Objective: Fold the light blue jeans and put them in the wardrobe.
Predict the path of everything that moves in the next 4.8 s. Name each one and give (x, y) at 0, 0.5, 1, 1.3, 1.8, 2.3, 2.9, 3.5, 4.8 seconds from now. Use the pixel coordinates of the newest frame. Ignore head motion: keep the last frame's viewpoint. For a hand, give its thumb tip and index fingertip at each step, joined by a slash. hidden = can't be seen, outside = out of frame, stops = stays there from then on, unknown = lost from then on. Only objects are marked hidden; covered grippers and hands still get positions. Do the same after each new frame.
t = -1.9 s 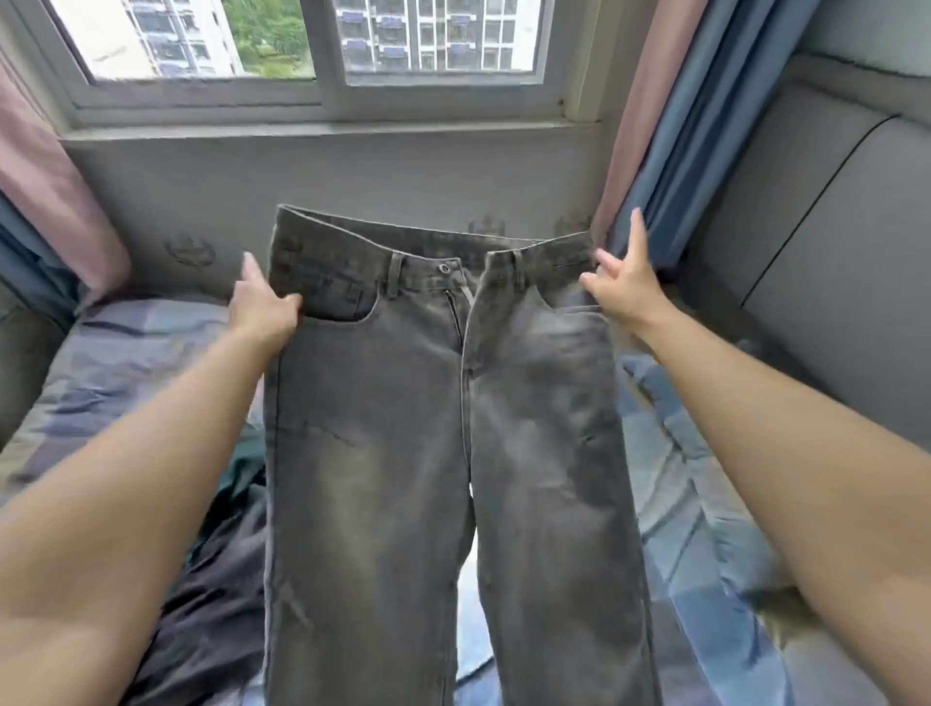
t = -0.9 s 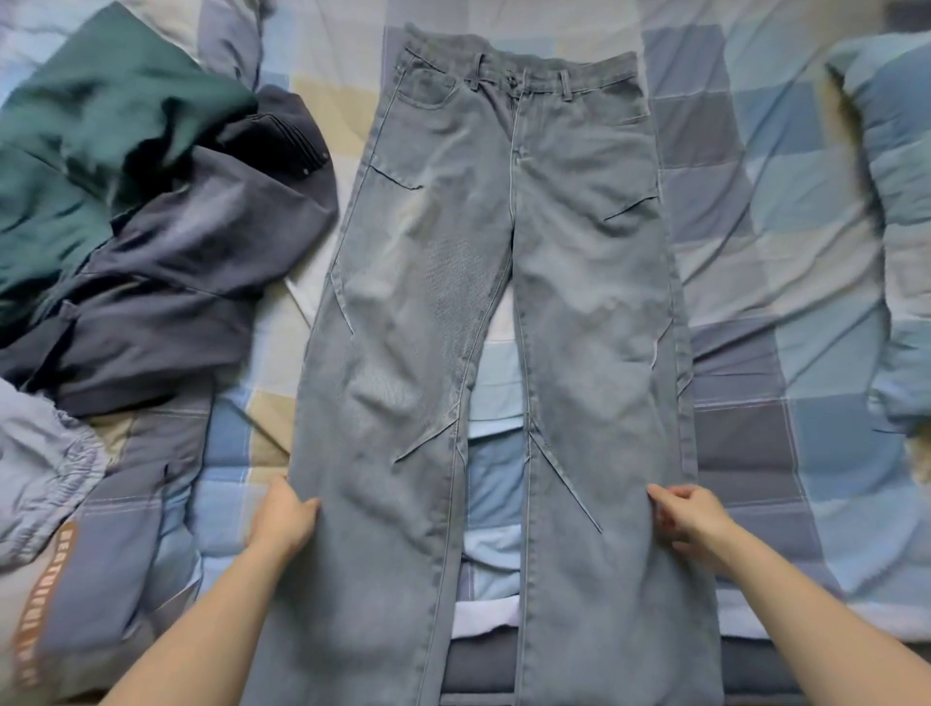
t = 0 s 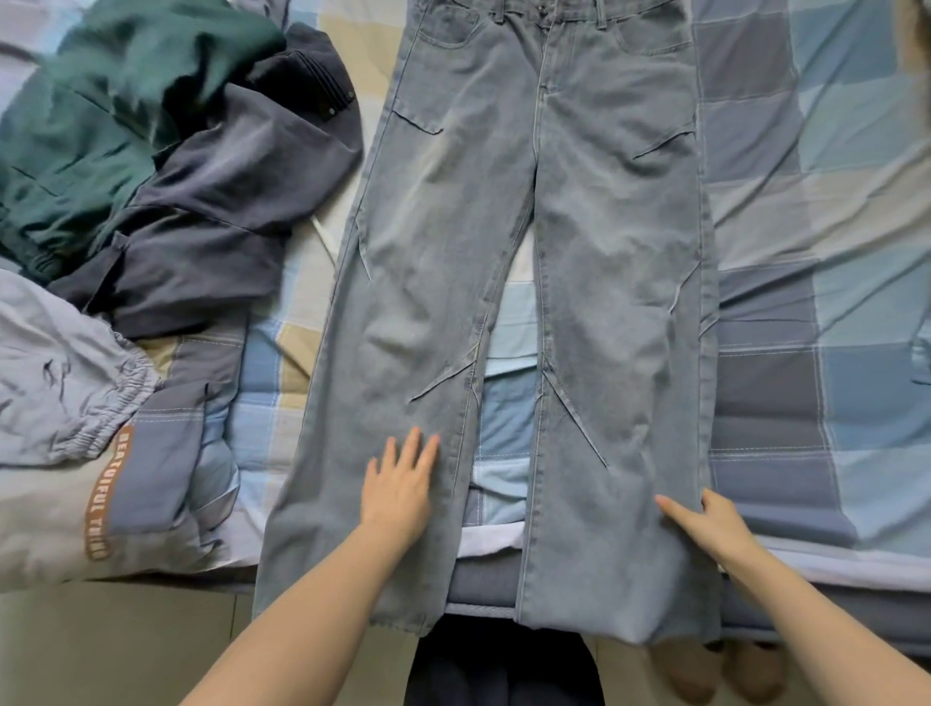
light blue jeans: (521, 262) (529, 263) (526, 277) (539, 276) (521, 277) (452, 263) (428, 246) (447, 231) (443, 207)
left hand: (420, 484)/(427, 429) (449, 501)/(458, 491) (547, 550)/(528, 546) (583, 462)/(578, 459) (591, 382)/(585, 384) (442, 328)/(447, 322) (356, 279)/(355, 285) (399, 159)/(399, 170) (384, 168)/(383, 184)
right hand: (657, 501)/(665, 497) (677, 524)/(677, 516) (713, 587)/(709, 583) (698, 484)/(712, 446) (633, 328)/(627, 336) (516, 139)/(521, 110) (433, 126)/(413, 109) (481, 50)/(467, 45) (429, 27)/outside

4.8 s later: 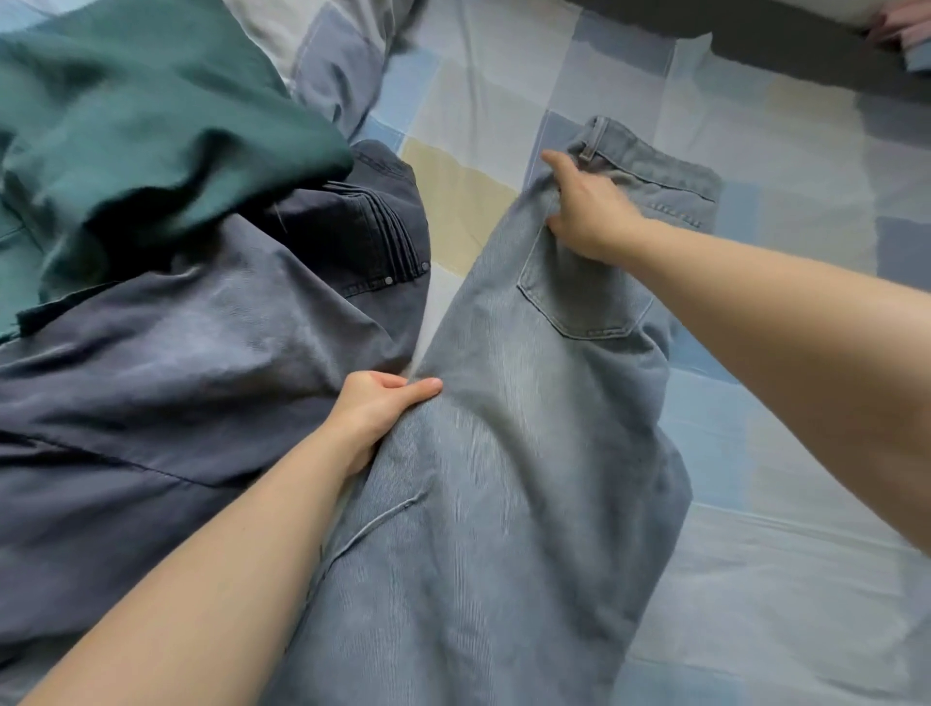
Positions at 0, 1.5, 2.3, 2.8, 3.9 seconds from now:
light blue jeans: (516, 466) (506, 552) outside outside outside
left hand: (444, 385)/(433, 405) (323, 559)/(329, 552) outside outside outside
right hand: (561, 211)/(548, 154) (662, 575)/(664, 589) outside outside outside

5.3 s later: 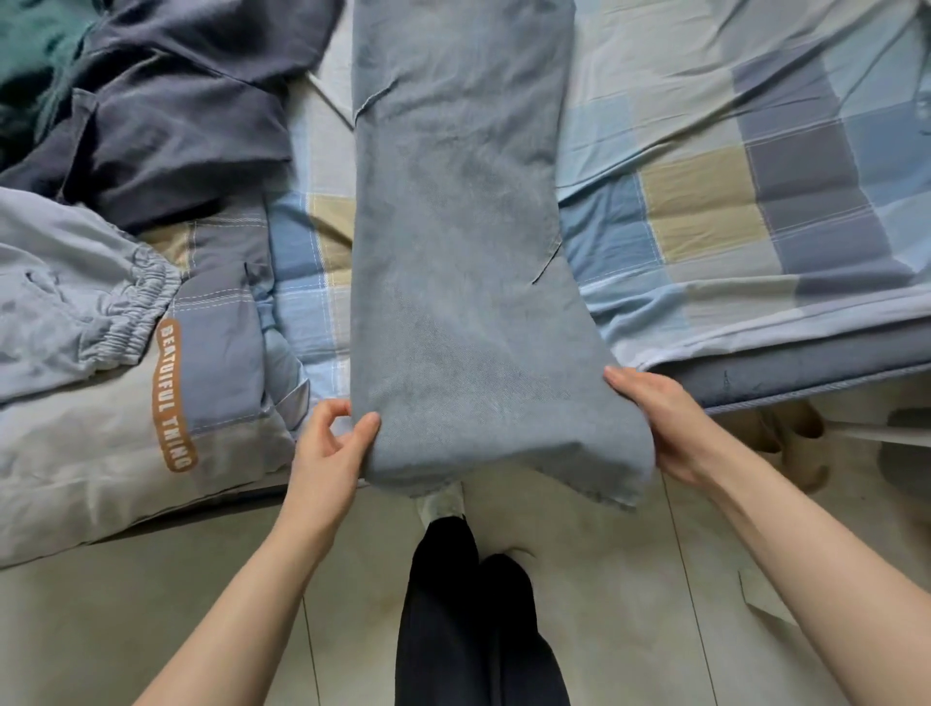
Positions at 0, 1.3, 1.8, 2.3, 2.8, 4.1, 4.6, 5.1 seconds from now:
light blue jeans: (463, 189) (465, 221) (469, 154) (466, 155) (467, 170) (470, 124) (473, 140) (472, 142)
left hand: (377, 415)/(365, 416) (386, 496)/(384, 474) (336, 223)/(348, 234) (374, 326)/(363, 329) (384, 315)/(368, 337) (337, 134)/(343, 148) (408, 270)/(407, 254) (416, 270)/(393, 254)
right hand: (603, 373)/(575, 378) (562, 468)/(577, 466) (639, 217)/(622, 216) (564, 300)/(574, 317) (554, 305)/(551, 323) (693, 91)/(675, 97) (562, 263)/(580, 266) (554, 232)/(575, 223)

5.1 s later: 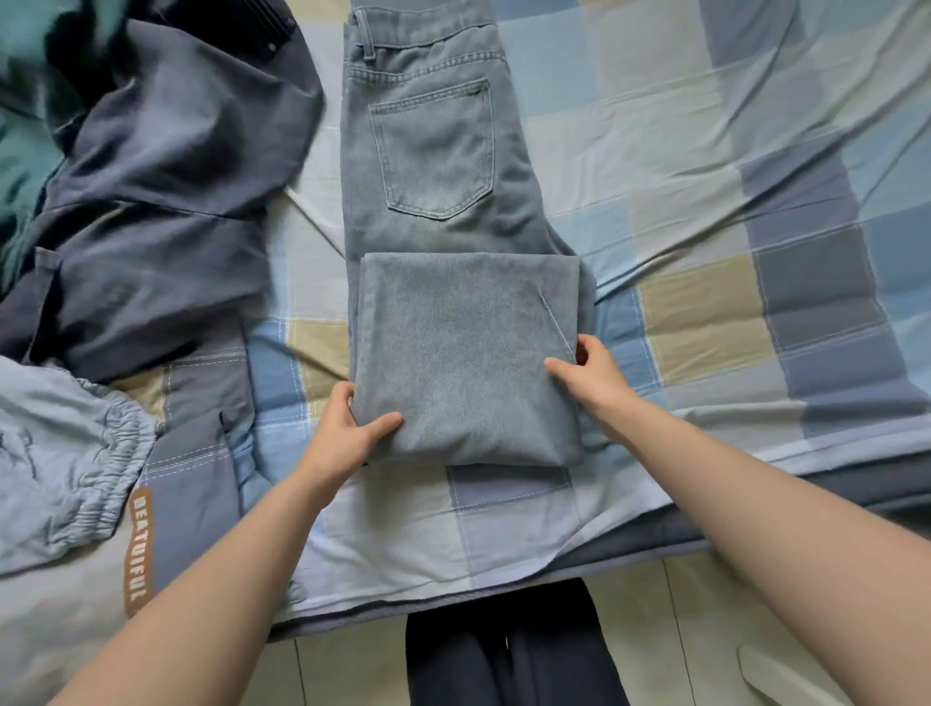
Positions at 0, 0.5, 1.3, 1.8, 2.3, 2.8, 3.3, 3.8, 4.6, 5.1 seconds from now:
light blue jeans: (458, 262) (455, 262) (453, 267) (458, 256) (461, 258) (447, 259) (446, 266) (446, 265) (461, 343) (460, 278)
left hand: (398, 413)/(375, 391) (386, 411)/(383, 392) (461, 457)/(466, 407) (519, 296)/(549, 248) (484, 350)/(511, 340) (453, 350)/(473, 351) (471, 271)/(485, 224) (313, 314)/(379, 290) (395, 391)/(425, 373) (388, 362)/(368, 356)
right hand: (544, 362)/(567, 342) (555, 281)/(556, 275) (529, 399)/(538, 386) (577, 350)/(568, 334) (556, 271)/(577, 270) (519, 267)/(502, 286) (546, 252)/(537, 267) (547, 287)/(497, 282) (563, 373)/(518, 348) (554, 336)/(564, 323)

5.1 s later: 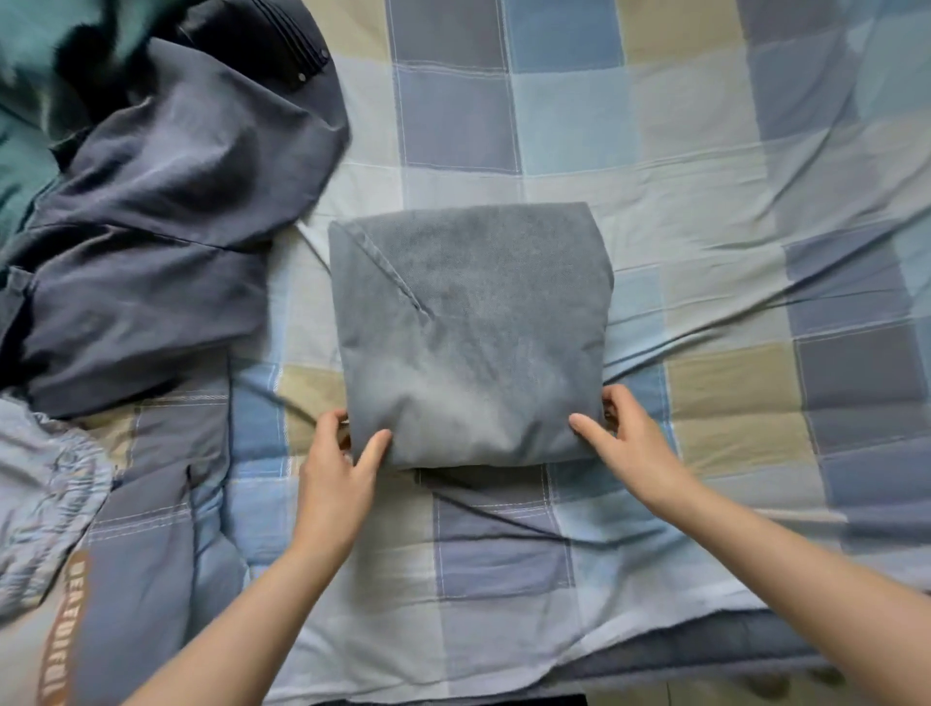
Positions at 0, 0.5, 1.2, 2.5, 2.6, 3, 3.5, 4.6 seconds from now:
left hand: (382, 426)/(362, 417) (389, 365)/(340, 316) (392, 398)/(341, 362) unknown
right hand: (570, 415)/(582, 400) (574, 331)/(627, 291) (557, 368)/(592, 315) unknown

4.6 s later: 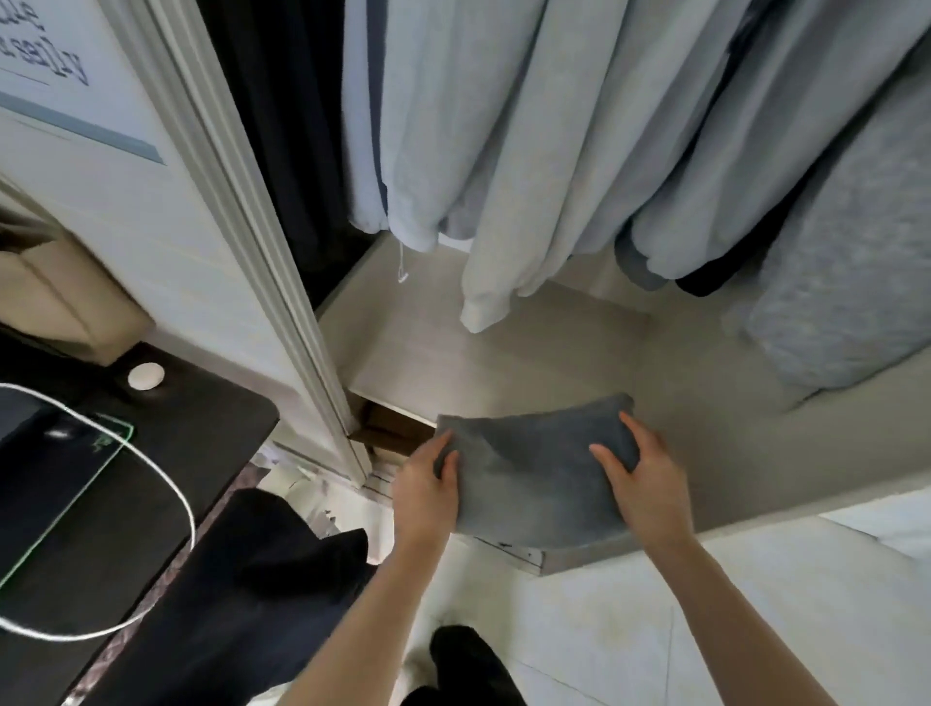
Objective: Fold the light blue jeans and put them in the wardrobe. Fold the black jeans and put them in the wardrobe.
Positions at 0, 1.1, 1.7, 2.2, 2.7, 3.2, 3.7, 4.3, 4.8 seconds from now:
light blue jeans: (535, 475) (567, 384) (557, 401) (557, 401) (557, 401) (557, 401) (557, 401) hidden hidden
black jeans: (233, 611) (233, 611) (233, 611) (233, 611) (192, 662) (208, 651) outside outside hidden
left hand: (451, 450)/(450, 428) (513, 437)/(525, 403) (496, 459)/(513, 426) (310, 510)/(316, 474) outside outside outside unknown
right hand: (597, 443)/(623, 412) (599, 447)/(602, 440) (560, 469)/(568, 431) (346, 475)/(335, 454) (122, 605)/(180, 609) (167, 551)/(196, 540) outside/(126, 679) outside unknown

